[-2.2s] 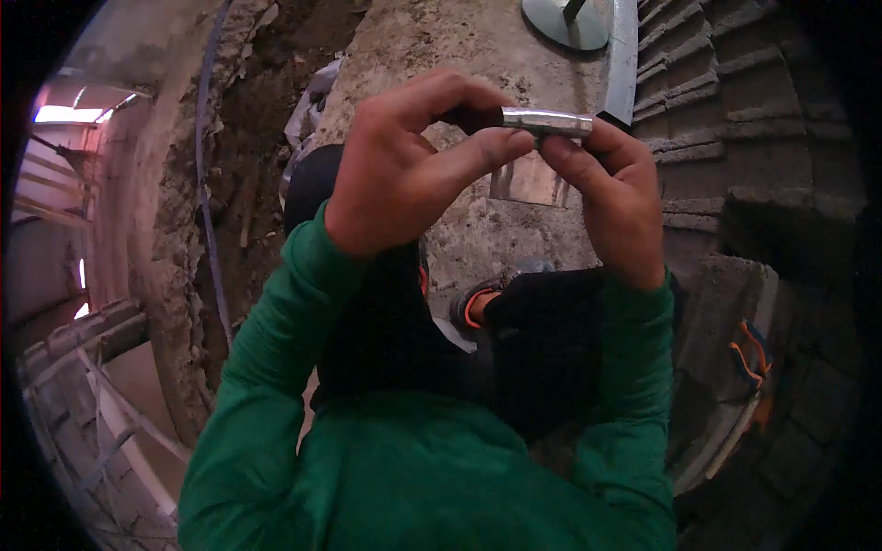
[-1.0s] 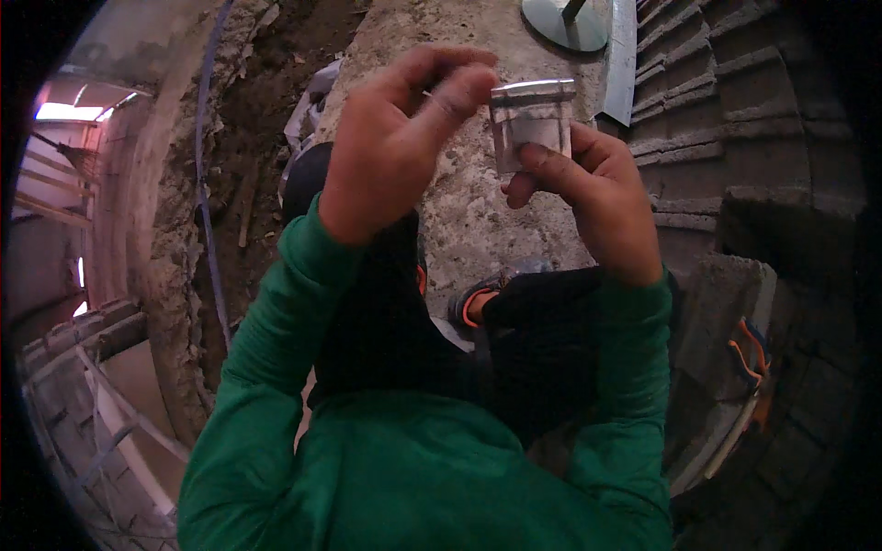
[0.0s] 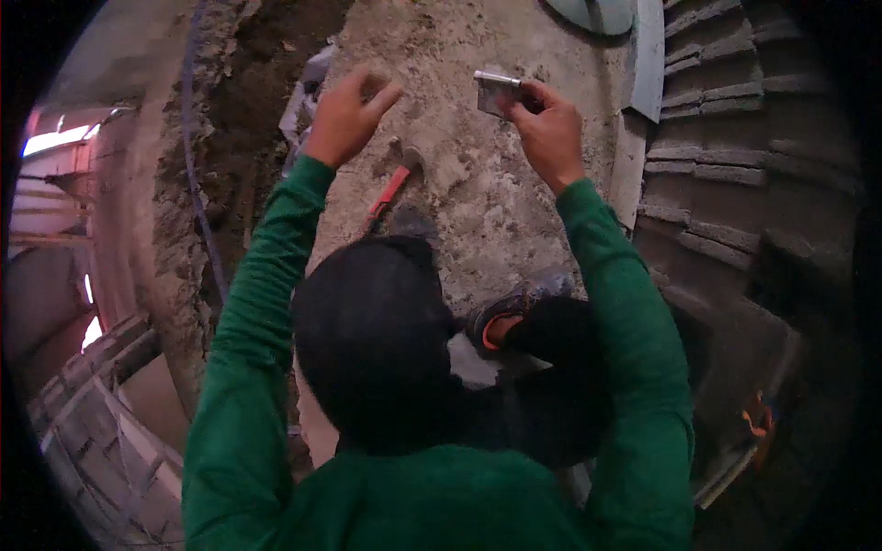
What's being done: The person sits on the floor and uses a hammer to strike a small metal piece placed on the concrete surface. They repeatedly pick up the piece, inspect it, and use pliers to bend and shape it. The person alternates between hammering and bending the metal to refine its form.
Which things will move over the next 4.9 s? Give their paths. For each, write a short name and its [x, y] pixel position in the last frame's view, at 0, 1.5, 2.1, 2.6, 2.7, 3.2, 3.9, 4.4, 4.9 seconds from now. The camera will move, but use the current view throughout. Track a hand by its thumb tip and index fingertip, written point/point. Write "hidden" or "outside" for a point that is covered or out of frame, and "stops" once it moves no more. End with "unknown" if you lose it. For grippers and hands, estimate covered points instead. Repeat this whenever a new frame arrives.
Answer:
small sheet-metal piece with a rolled edge: [498, 94] [496, 129] [491, 127] [491, 127] [491, 127] [483, 132] [482, 141] [474, 126] [476, 109]
red-handled claw hammer: [391, 193] [463, 127] [458, 127] [451, 134] [452, 133] [446, 140] [440, 149] [405, 142] [374, 199]
left hand: [400, 104]/[381, 91] [459, 139]/[441, 134] [453, 141]/[436, 137] [448, 147]/[434, 142] [448, 145]/[433, 140] [444, 155]/[426, 150] [436, 163]/[424, 157] [405, 161]/[391, 157] [388, 151]/[380, 144]
right hand: [507, 102]/[504, 90] [492, 129]/[492, 124] [486, 128]/[489, 129] [484, 125]/[486, 119] [481, 125]/[483, 119] [483, 140]/[485, 138] [475, 135]/[482, 135] [470, 130]/[477, 129] [477, 115]/[492, 117]

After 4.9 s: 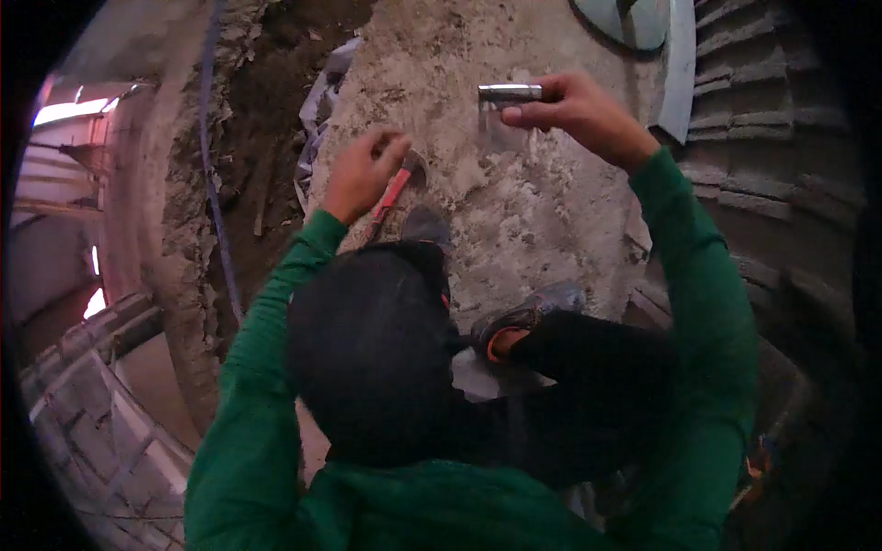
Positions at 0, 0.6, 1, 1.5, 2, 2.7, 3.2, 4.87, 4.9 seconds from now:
small sheet-metal piece with a rolled edge: [506, 113] [647, 221] [645, 273] [652, 297] [677, 278] [666, 270] [508, 123] [482, 132] [483, 133]
red-handled claw hammer: [390, 197] [390, 197] [390, 197] [390, 197] [390, 197] [390, 197] [390, 197] [425, 145] [424, 143]
left hand: [409, 149]/[401, 140] [595, 214]/[549, 185] [586, 281]/[591, 244] [608, 320]/[612, 219] [647, 364]/[683, 187] [616, 324]/[701, 176] [378, 187]/[363, 171] [421, 153]/[419, 170] [421, 153]/[420, 170]
right hand: [507, 119]/[521, 123] [654, 295]/[590, 232] [630, 321]/[620, 292] [667, 316]/[630, 325] [695, 269]/[682, 320] [684, 268]/[654, 262] [513, 127]/[522, 131] [477, 169]/[478, 135] [476, 169]/[479, 135]

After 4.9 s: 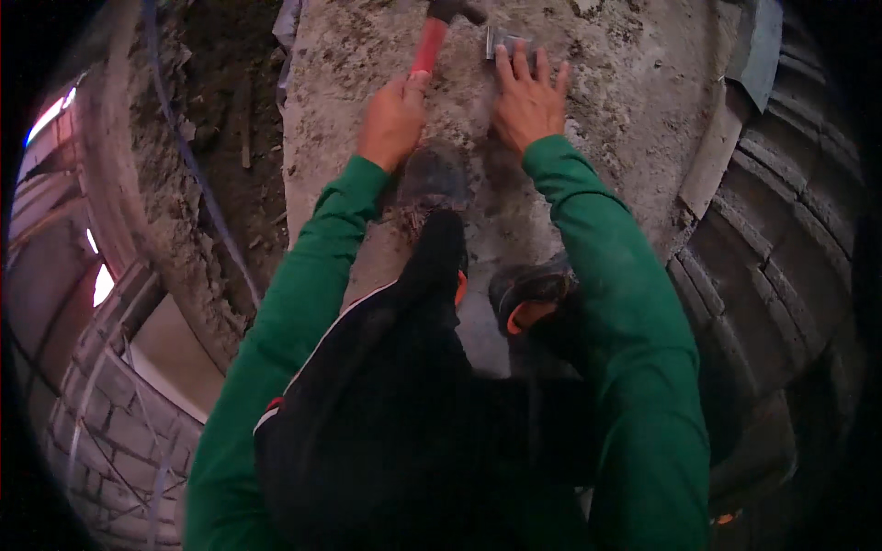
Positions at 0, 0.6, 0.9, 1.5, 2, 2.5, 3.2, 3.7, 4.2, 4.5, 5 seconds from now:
small sheet-metal piece with a rolled edge: [507, 44] [504, 44] [511, 45] [505, 45] [511, 47] [516, 45] [521, 52] [535, 37] hidden outside outside
red-handled claw hammer: [422, 66] [429, 70] [431, 61] [433, 70] [439, 73] [430, 76] [383, 93] hidden hidden hidden hidden
left hand: [420, 78]/[420, 97] [427, 77]/[419, 96] [430, 72]/[428, 91] [438, 72]/[426, 87] [442, 80]/[430, 87] [442, 94]/[423, 99] [391, 106]/[372, 95] [513, 54]/[488, 12] unknown
right hand: [498, 91]/[501, 47] [497, 90]/[502, 46] [498, 92]/[505, 47] [493, 91]/[507, 48] [492, 89]/[512, 51] [488, 91]/[509, 52] [532, 65]/[547, 43] [578, 55]/[592, 51] unknown

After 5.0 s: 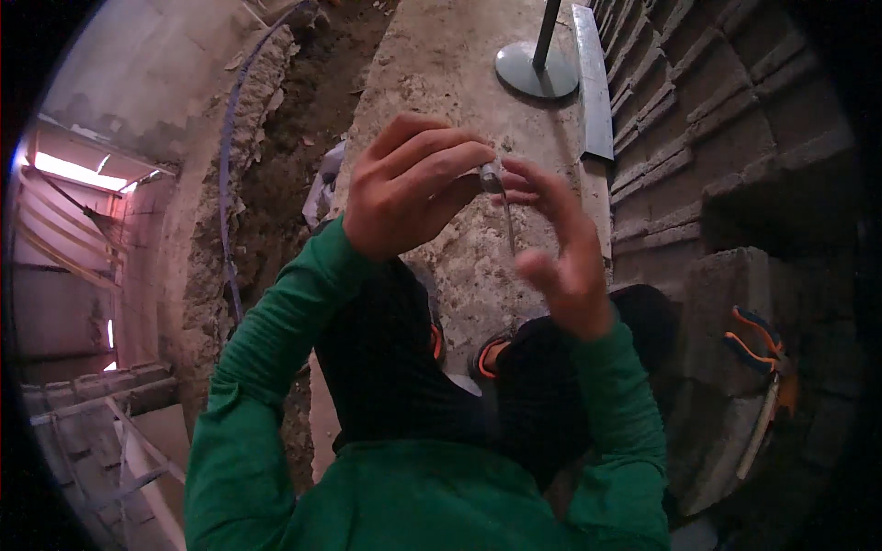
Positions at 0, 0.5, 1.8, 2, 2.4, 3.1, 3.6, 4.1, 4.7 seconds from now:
small sheet-metal piece with a rolled edge: [502, 196] [535, 208] [567, 155] [561, 174] [595, 197] [503, 272] [501, 299] [494, 287] [512, 280]
pliers with orange and blue handles: [759, 347] [759, 347] [768, 341] [779, 335] [441, 246] [425, 338] [430, 361] [439, 361] [472, 347]
left hand: [472, 182]/[491, 153] [480, 171]/[491, 129] [742, 357]/[762, 329] [756, 356]/[769, 313] [420, 305]/[438, 273] [360, 404]/[424, 370] [376, 420]/[418, 405] [386, 422]/[432, 395] [439, 402]/[485, 359]
right hand: [493, 254]/[509, 174] [559, 220]/[503, 186] [549, 159]/[533, 157] [572, 166]/[542, 157] [599, 234]/[567, 187] [518, 327]/[496, 262] [515, 344]/[497, 281] [512, 314]/[497, 259] [462, 345]/[433, 340]

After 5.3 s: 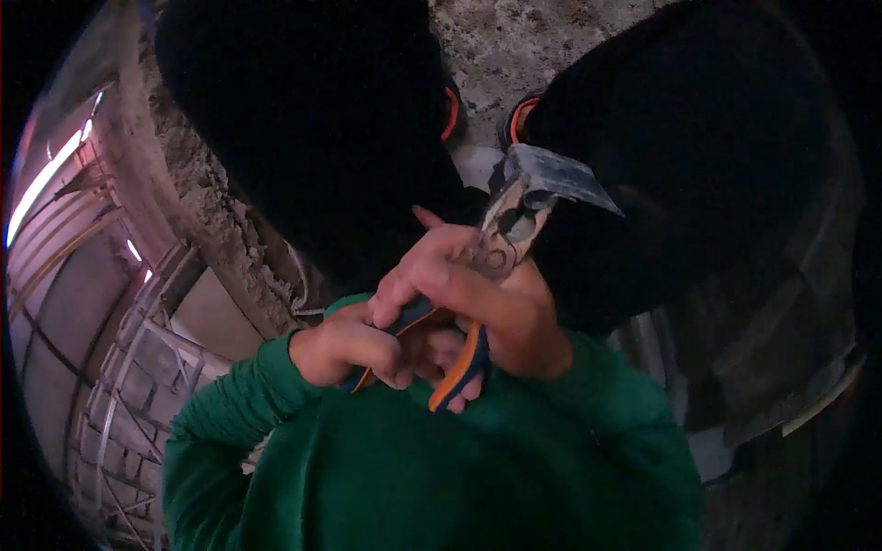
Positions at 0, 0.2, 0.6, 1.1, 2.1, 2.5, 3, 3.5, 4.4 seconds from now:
small sheet-metal piece with a rolled edge: [560, 176] [549, 164] [542, 163] [548, 153] [473, 178] [454, 186] [456, 187] [533, 176] [659, 59]
pliers with orange and blue handles: [469, 289] [463, 283] [456, 277] [458, 267] [396, 291] [385, 292] [387, 290] [279, 221] [314, 197]
left hand: [398, 378]/[480, 313] [400, 372]/[484, 321] [393, 370]/[476, 323] [391, 359]/[474, 315] [339, 389]/[399, 359] [325, 386]/[396, 355] [334, 384]/[394, 357] [291, 344]/[336, 248] [306, 325]/[346, 253]
right hand: [427, 269]/[405, 291] [423, 250]/[400, 280] [416, 256]/[398, 281] [423, 239]/[404, 266] [491, 196]/[496, 175] [481, 202]/[475, 179] [481, 201]/[474, 182] [561, 169]/[536, 147] [699, 88]/[674, 53]

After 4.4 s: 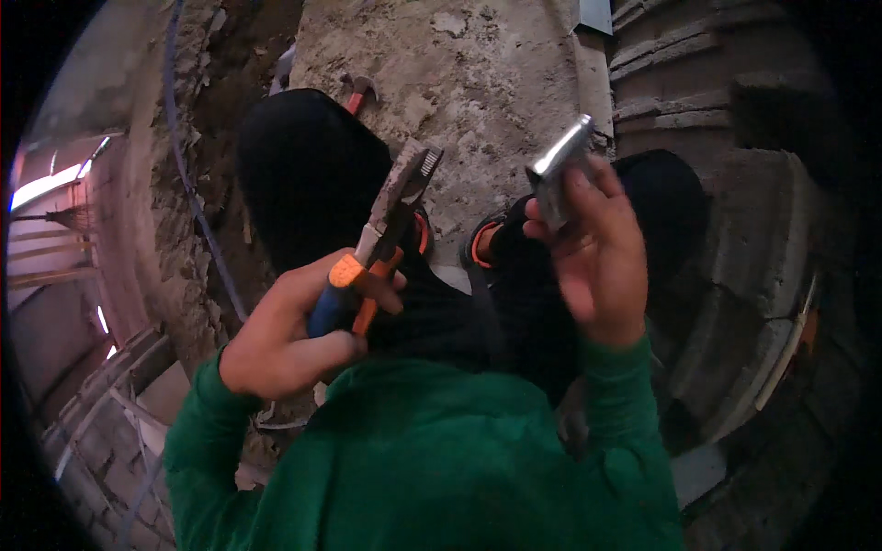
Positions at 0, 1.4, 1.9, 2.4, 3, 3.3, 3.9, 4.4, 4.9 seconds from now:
small sheet-metal piece with a rolled edge: [557, 172] [546, 177] [597, 188] [582, 241] [557, 234] [553, 237] [542, 216] [563, 194] [550, 133]
pliers with orange and blue handles: [369, 259] [426, 258] [387, 287] [380, 218] [381, 214] [390, 221] [383, 211] [405, 234] [459, 249]
left hand: [351, 349]/[385, 300] [422, 323]/[416, 315] [372, 339]/[391, 309] [304, 222]/[331, 199] [294, 215]/[344, 196] [305, 222]/[352, 197] [319, 231]/[353, 201] [359, 278]/[375, 237] [459, 298]/[441, 293]
right hand: [578, 181]/[565, 166] [569, 168]/[536, 156] [608, 189]/[610, 164] [588, 227]/[586, 224] [560, 228]/[573, 218] [549, 224]/[566, 211] [528, 205]/[529, 173] [552, 148]/[542, 118] [626, 99]/[533, 65]

